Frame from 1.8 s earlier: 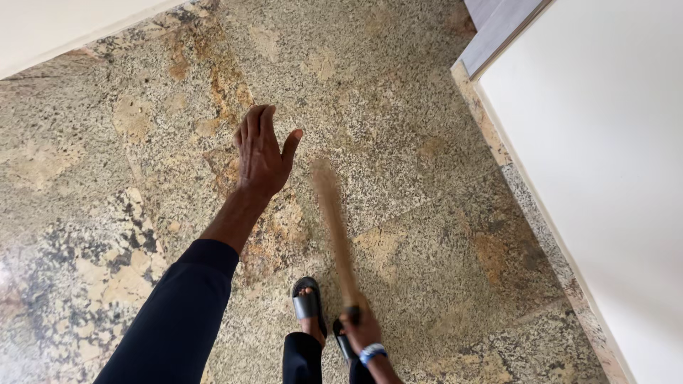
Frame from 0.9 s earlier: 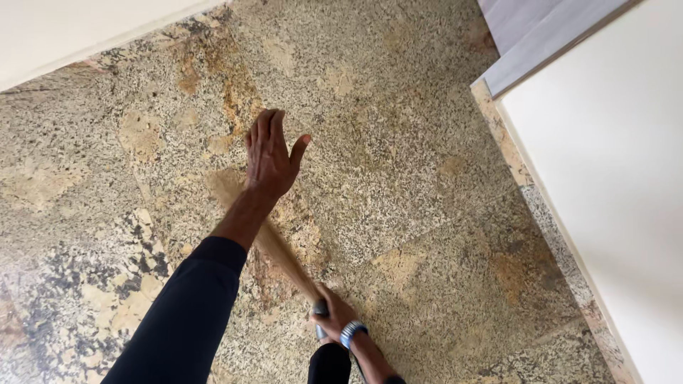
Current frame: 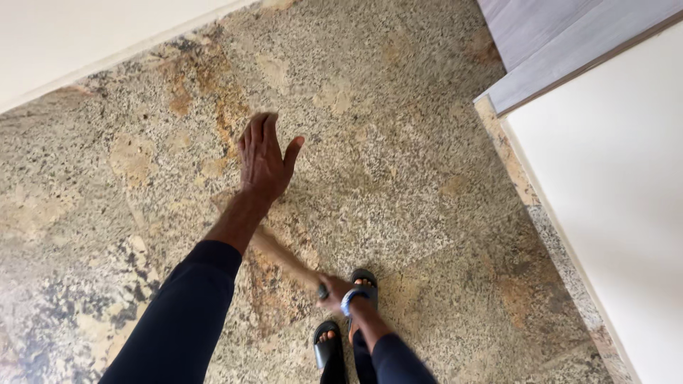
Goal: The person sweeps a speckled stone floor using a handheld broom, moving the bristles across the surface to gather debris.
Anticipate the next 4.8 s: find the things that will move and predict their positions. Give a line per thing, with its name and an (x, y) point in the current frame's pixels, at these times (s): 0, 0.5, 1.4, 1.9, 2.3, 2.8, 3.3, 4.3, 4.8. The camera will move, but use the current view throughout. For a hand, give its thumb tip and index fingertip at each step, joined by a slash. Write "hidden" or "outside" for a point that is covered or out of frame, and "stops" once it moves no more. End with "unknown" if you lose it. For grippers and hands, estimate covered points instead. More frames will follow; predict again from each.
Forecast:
brown stick broom with black grip: (273, 249) (496, 288) (364, 214) (425, 177) (274, 214) (466, 228) (245, 223) (233, 198) (418, 91)
left hand: (301, 139)/(275, 114) (328, 114)/(302, 90) (316, 86)/(288, 60) (305, 56)/(271, 29) (308, 63)/(276, 38) (294, 48)/(263, 23) (264, 53)/(234, 31) (245, 42)/(216, 21) (238, 27)/(207, 4)
right hand: (319, 305)/(318, 279) (446, 283)/(447, 290) (358, 289)/(381, 268) (378, 224)/(391, 215) (337, 267)/(333, 231) (404, 222)/(419, 227) (303, 246)/(291, 219) (285, 222)/(276, 204) (403, 148)/(422, 136)

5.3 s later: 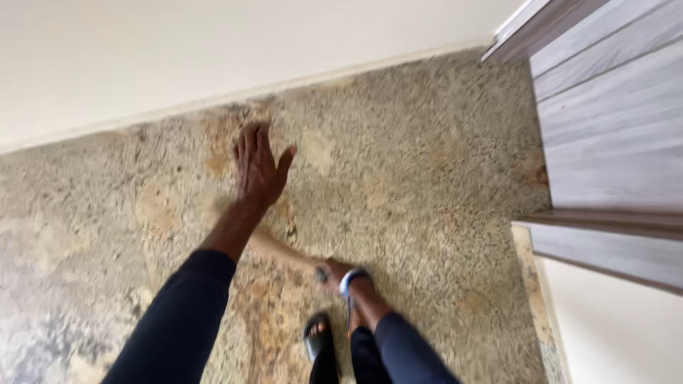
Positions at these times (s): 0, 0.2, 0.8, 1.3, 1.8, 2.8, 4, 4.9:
brown stick broom with black grip: (270, 245) (284, 219) (356, 144) (312, 196) (283, 181) (426, 113) (387, 133) (199, 181)
left hand: (294, 147)/(269, 122) (304, 142)/(277, 113) (260, 140)/(227, 118) (242, 137)/(210, 120) (245, 145)/(211, 125) (314, 98)/(282, 71) (268, 127)/(238, 108) (163, 185)/(128, 180)
right hand: (324, 292)/(325, 270) (336, 280)/(343, 244) (357, 202)/(362, 200) (336, 262)/(347, 244) (312, 233)/(318, 220) (426, 150)/(429, 160) (382, 187)/(384, 188) (220, 233)/(231, 221)

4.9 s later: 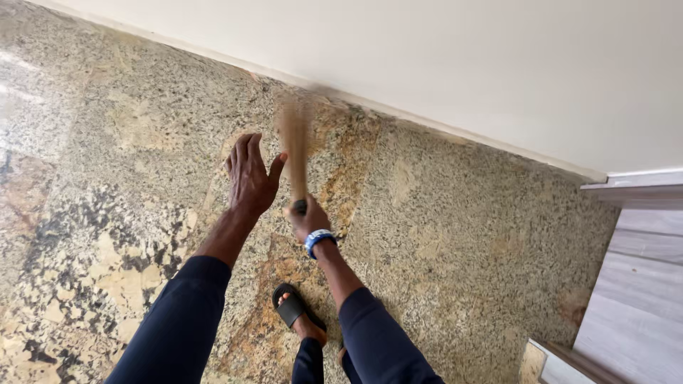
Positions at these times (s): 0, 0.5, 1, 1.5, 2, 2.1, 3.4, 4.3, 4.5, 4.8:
brown stick broom with black grip: (297, 158) (391, 217) (277, 161) (298, 205) (303, 212) (358, 210) (186, 155) (204, 245) (289, 221) (223, 237)
left hand: (285, 155)/(259, 134) (232, 159)/(205, 142) (225, 160)/(198, 141) (204, 166)/(178, 149) (184, 158)/(155, 141) (185, 162)/(160, 149) (166, 165)/(137, 151) (148, 167)/(122, 157) (140, 166)/(113, 155) (161, 166)/(136, 155)
right hand: (290, 211)/(301, 204) (354, 252)/(363, 253) (275, 230)/(292, 219) (286, 274)/(295, 270) (295, 285)/(316, 269) (324, 263)/(349, 255) (225, 215)/(236, 190) (234, 313)/(253, 285) (287, 294)/(309, 271) (256, 292)/(265, 265)

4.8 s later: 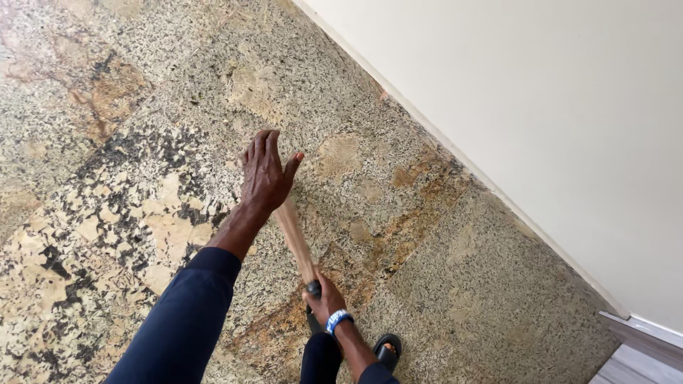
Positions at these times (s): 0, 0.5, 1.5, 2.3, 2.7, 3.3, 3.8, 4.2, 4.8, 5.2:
brown stick broom with black grip: (290, 226) (429, 226) (321, 65) (360, 28) (402, 56) (356, 97) (354, 131) (327, 146) (352, 150) (329, 140)
left hand: (301, 155)/(277, 132) (300, 140)/(275, 115) (304, 108)/(274, 87) (298, 97)/(266, 78) (304, 99)/(272, 79) (295, 108)/(262, 91) (294, 117)/(261, 100) (291, 119)/(260, 103) (294, 117)/(264, 101) (287, 128)/(256, 112)
right hand: (304, 291)/(319, 268) (394, 237)/(389, 245) (345, 130)/(346, 120) (401, 144)/(400, 117) (429, 180)/(447, 145) (387, 169)/(397, 146) (367, 196)/(379, 183) (309, 203)/(321, 193) (323, 170)/(324, 178) (347, 212)/(355, 196)

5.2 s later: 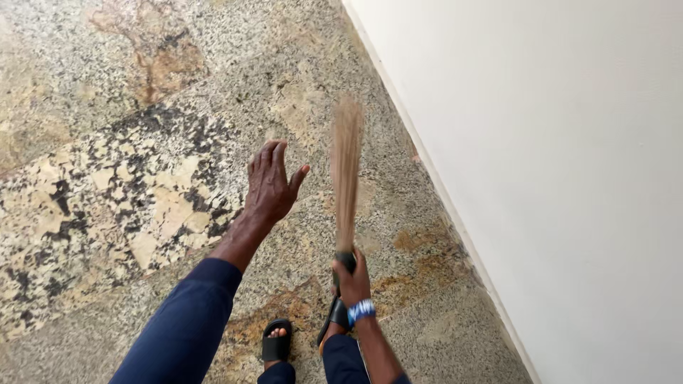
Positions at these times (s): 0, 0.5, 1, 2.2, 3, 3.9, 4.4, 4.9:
brown stick broom with black grip: (346, 187) (281, 213) (308, 217) (308, 182) (336, 181) (251, 276) (251, 166) (242, 360)
left hand: (306, 169)/(284, 143) (284, 178)/(260, 154) (267, 176)/(241, 154) (178, 204)/(148, 194) (196, 201)/(165, 188) (105, 228)/(71, 227) (41, 270)/(2, 273) outside
right hand: (334, 264)/(349, 248) (278, 275)/(293, 262) (301, 274)/(312, 266) (377, 232)/(379, 208) (399, 235)/(401, 224) (324, 302)/(311, 282) (287, 209)/(295, 197) (304, 343)/(282, 329)

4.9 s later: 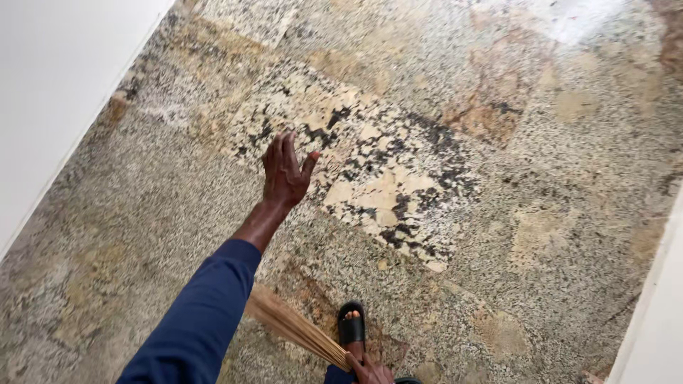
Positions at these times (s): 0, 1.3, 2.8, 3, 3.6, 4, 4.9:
brown stick broom with black grip: (302, 332) (355, 202) (331, 189) (294, 246) (302, 181) (280, 348) (272, 355)
left hand: (317, 154)/(293, 133) (230, 178)/(207, 168) (170, 219)/(145, 218) (175, 217)/(151, 218) (154, 231)/(127, 236) (141, 208)/(114, 216) (115, 234)/(87, 244)
right hand: (353, 380)/(347, 349) (378, 261)/(382, 241) (349, 240)/(358, 214) (335, 298)/(333, 274) (324, 228)/(333, 213) (319, 335)/(317, 326) (314, 328)/(312, 321)

